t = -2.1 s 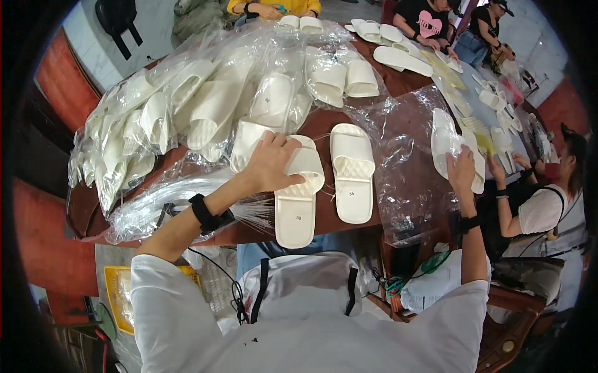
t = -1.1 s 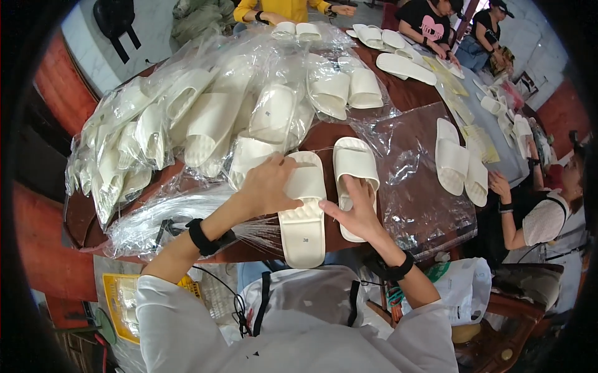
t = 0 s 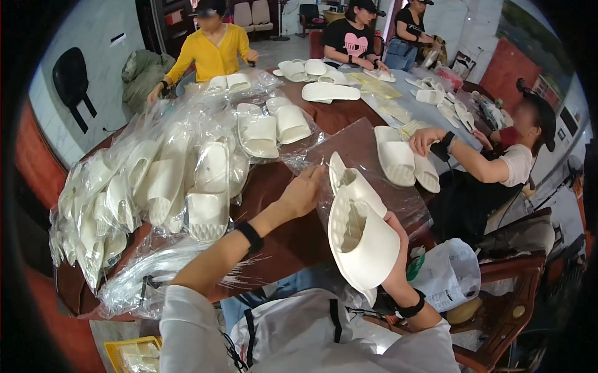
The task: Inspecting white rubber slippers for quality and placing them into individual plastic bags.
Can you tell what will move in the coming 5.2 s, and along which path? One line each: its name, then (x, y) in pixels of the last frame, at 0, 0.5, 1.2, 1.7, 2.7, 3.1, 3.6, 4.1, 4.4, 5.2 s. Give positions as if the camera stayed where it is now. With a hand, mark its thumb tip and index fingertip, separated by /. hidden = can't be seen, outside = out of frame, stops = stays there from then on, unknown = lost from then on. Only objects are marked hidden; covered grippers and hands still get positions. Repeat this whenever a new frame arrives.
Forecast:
pair of white slippers: (360, 228) (404, 169) (388, 163) stops
pair of white slippers: (274, 128) (274, 128) (274, 128) (279, 120) (225, 173) (221, 185) (217, 206) (239, 218) stops
clear plastic bag: (278, 126) (278, 126) (278, 126) (275, 117) (211, 136) (192, 141) (135, 169) (156, 234) (171, 265) (333, 203)
left hand: (321, 190)/(327, 169) (324, 214)/(320, 184) (279, 158)/(279, 163) (269, 131)/(272, 137) (140, 109)/(143, 121) (127, 87)/(130, 87) unknown
right hand: (365, 232)/(368, 222) (416, 160)/(418, 154) (350, 204)/(347, 192) (329, 222)/(326, 210) (310, 218)/(309, 200) (294, 217)/(294, 194) (271, 234)/(271, 188) (275, 233)/(272, 198) (306, 224)/(306, 196) (382, 205)/(382, 213)

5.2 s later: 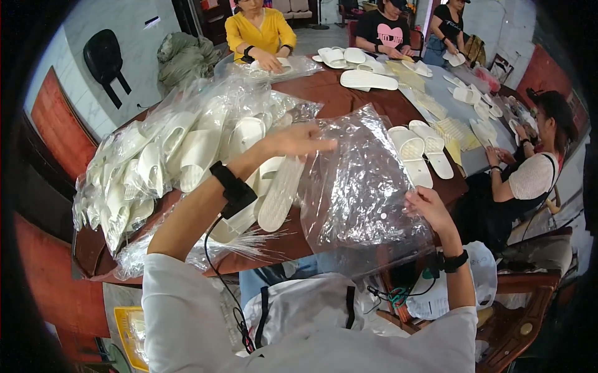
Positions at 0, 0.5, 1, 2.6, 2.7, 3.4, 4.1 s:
clear plastic bag: (360, 186) (369, 187) (374, 186) (379, 167) (381, 166) (321, 138) (321, 138)
left hand: (330, 143)/(318, 136) (321, 151)/(310, 144) (315, 140)/(309, 135) (331, 128)/(327, 109) (335, 128)/(334, 106) (366, 188)/(352, 159) (368, 188)/(353, 162)
right hand: (408, 193)/(407, 201) (418, 190)/(424, 198) (427, 184)/(433, 193) (348, 211)/(354, 205) (346, 209)/(352, 203) (420, 147)/(429, 144) (436, 138)/(442, 139)

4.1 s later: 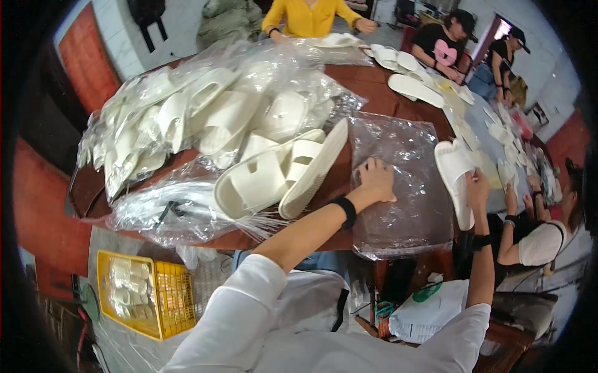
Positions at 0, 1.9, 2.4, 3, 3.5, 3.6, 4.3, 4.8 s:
pair of white slippers: (458, 179) (441, 185) (441, 185) (441, 185) (441, 185) (441, 185) hidden hidden
pair of white slippers: (280, 174) (285, 177) (347, 215) (338, 218) (327, 213) (327, 211) (331, 214) (330, 217)
left hand: (392, 200)/(385, 170) (242, 176)/(238, 165) (305, 181)/(301, 177) (295, 194)/(293, 178) (295, 236)/(284, 210) (299, 236)/(281, 194) (300, 229)/(284, 181) (311, 259)/(291, 210)
right hand: (469, 171)/(473, 174) (341, 203)/(347, 158) (385, 212)/(358, 213) (398, 201)/(387, 202) (336, 237)/(337, 223) (338, 228)/(339, 210) (327, 240)/(327, 233) (335, 247)/(338, 239)

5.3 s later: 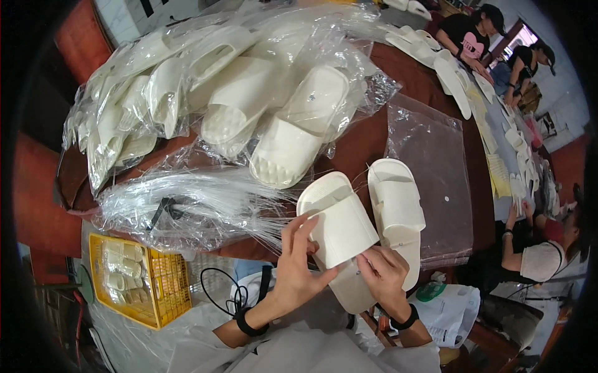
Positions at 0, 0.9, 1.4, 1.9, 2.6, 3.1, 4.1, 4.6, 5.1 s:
pair of white slippers: (366, 231) (396, 230) (484, 219) (467, 178) (477, 185) stops
left hand: (336, 268)/(316, 218) (370, 257)/(360, 204) (404, 259)/(413, 212) (397, 256)/(412, 223) (399, 256)/(414, 224) (411, 251)/(418, 219) (246, 117)/(252, 115) (222, 132)/(221, 127) (139, 56)/(120, 80)
right hand: (361, 254)/(364, 251) (400, 237)/(407, 234) (504, 222)/(497, 224) (472, 180)/(480, 172) (385, 148)/(394, 125) (395, 137)/(403, 118) (313, 148)/(321, 131) (329, 140)/(331, 134) (335, 187)/(335, 180)

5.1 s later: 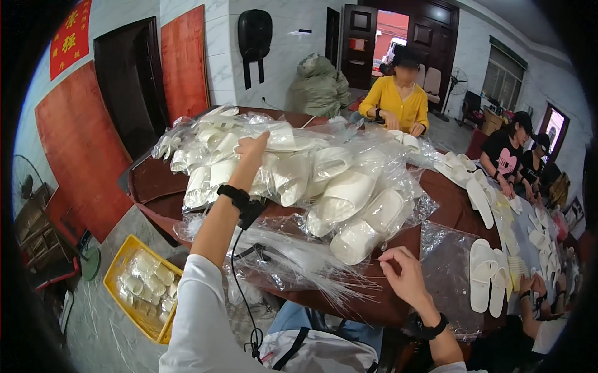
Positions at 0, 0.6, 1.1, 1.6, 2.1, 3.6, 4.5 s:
pair of white slippers: (283, 140) (289, 135) (269, 160) (261, 129) (366, 254) (389, 256) (388, 285)
clear plastic bag: (290, 137) (298, 133) (283, 151) (271, 129) (369, 248) (373, 208) (307, 210)
left hand: (266, 135)/(241, 142) (268, 135)/(268, 137) (233, 156)/(247, 165) (220, 145)/(224, 140) (351, 181)/(361, 166) (358, 139)/(375, 134) (226, 139)/(241, 117)
right hand: (385, 264)/(386, 259) (392, 289)/(393, 285) (390, 296)/(391, 291) (393, 298)/(395, 293) (410, 293)/(413, 274) (401, 265)/(411, 252) (388, 287)/(398, 272)

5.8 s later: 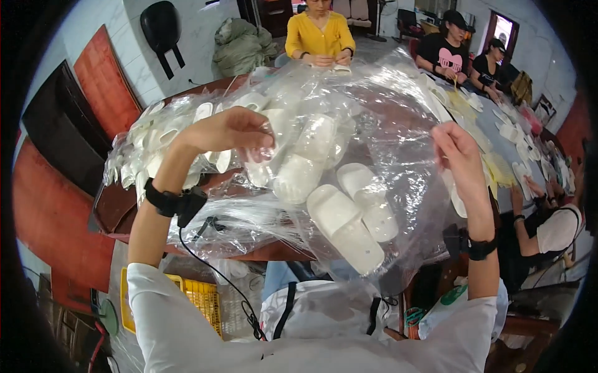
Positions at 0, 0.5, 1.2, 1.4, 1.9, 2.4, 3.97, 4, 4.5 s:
clear plastic bag: (360, 159) (405, 202) (408, 215) (409, 211) (415, 197) (426, 191) stops
left hand: (269, 145)/(270, 148) (335, 154)/(335, 156) (343, 167)/(340, 171) (341, 169)/(338, 174) (360, 138)/(354, 142) (357, 214)/(359, 169) (316, 251)/(311, 212) (316, 251)/(311, 213) (330, 207)/(321, 191)
right hand: (434, 129)/(432, 141) (451, 159)/(453, 166) (391, 284)/(401, 272) (406, 280)/(410, 274) (402, 261)/(406, 255) (413, 221)/(415, 217) (357, 230)/(359, 215) (358, 231)/(360, 217) (356, 241)/(355, 227)

